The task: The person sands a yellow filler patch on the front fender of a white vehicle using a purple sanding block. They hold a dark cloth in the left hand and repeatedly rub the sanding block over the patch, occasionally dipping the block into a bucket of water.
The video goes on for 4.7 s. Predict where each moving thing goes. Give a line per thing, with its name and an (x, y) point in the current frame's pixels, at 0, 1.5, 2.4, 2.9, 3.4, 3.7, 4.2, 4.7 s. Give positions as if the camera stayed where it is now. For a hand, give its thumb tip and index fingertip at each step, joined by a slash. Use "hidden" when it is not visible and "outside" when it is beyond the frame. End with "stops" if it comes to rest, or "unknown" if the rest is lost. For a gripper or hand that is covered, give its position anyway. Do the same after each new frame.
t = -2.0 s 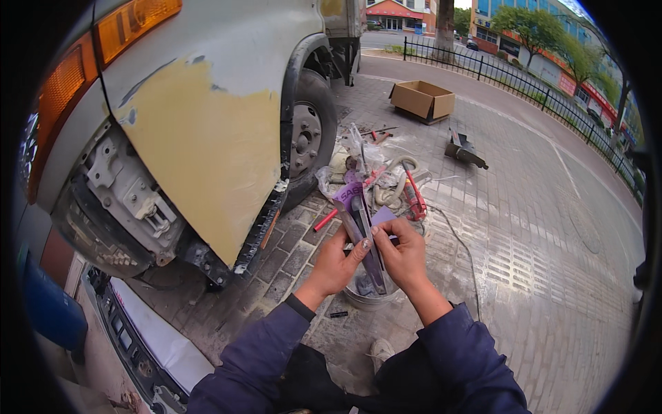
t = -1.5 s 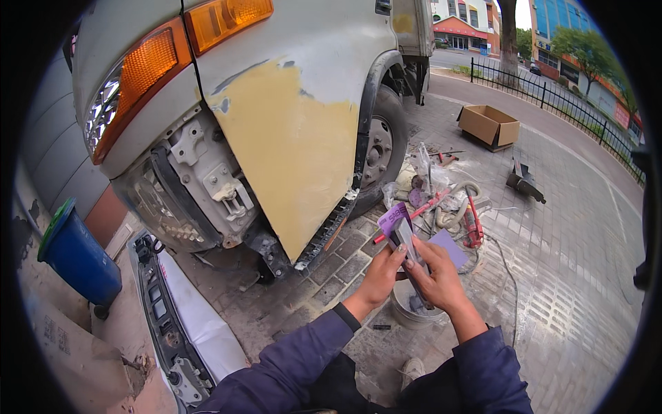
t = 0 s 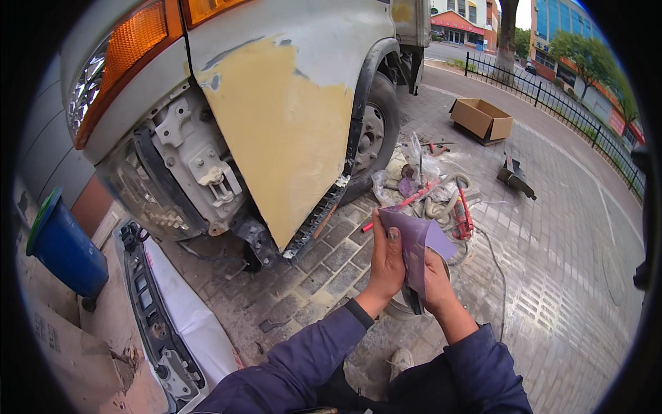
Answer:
sanding block wrapped in purple sandpaper: (415, 256) (384, 274) (469, 271) (475, 281) (461, 267) (458, 262) (435, 268) (317, 217)
dark gray cloth: hidden hidden hidden hidden (377, 206) (299, 49) (299, 125) (261, 26)
left hand: (399, 236)/(381, 213) (383, 247)/(370, 233) (423, 299)/(421, 282) (406, 313)/(407, 308) (375, 190)/(376, 187) (287, 29)/(290, 20) (282, 151)/(283, 129) (238, 34)/(246, 29)
right hand: (405, 254)/(395, 243) (393, 264)/(396, 243) (475, 250)/(478, 236) (483, 263)/(484, 245) (468, 248)/(471, 231) (462, 243)/(466, 227) (441, 250)/(444, 228) (314, 200)/(335, 169)

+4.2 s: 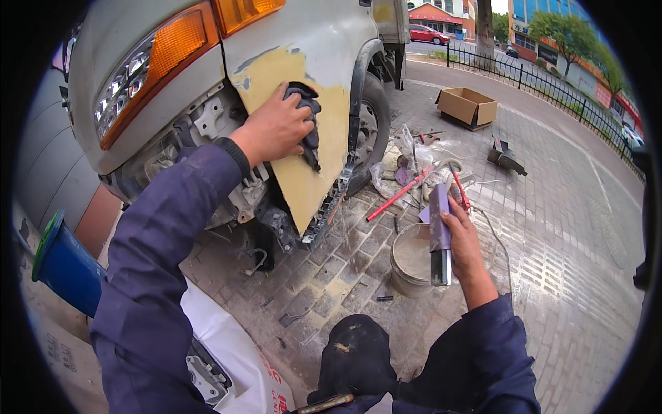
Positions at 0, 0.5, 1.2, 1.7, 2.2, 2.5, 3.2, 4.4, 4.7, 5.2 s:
sanding block wrapped in purple sandpaper: (440, 233) (331, 200) (322, 129) (321, 130) (327, 126) (311, 141) (325, 124) (318, 116) (296, 130) (298, 127)
dark gray cloth: (307, 122) (277, 38) (280, 60) stops
left hand: (297, 144)/(296, 125) (257, 45)/(264, 41) (270, 87)/(262, 62) (270, 84)/(267, 65) stops
right hand: (443, 216)/(442, 198) (328, 185)/(342, 158) (316, 114)/(331, 100) (314, 120)/(328, 101) (319, 118)/(331, 102) (304, 140)/(312, 114) (321, 117)/(327, 102) (311, 121)/(319, 100) (298, 128)/(304, 104) (298, 131)/(305, 105)

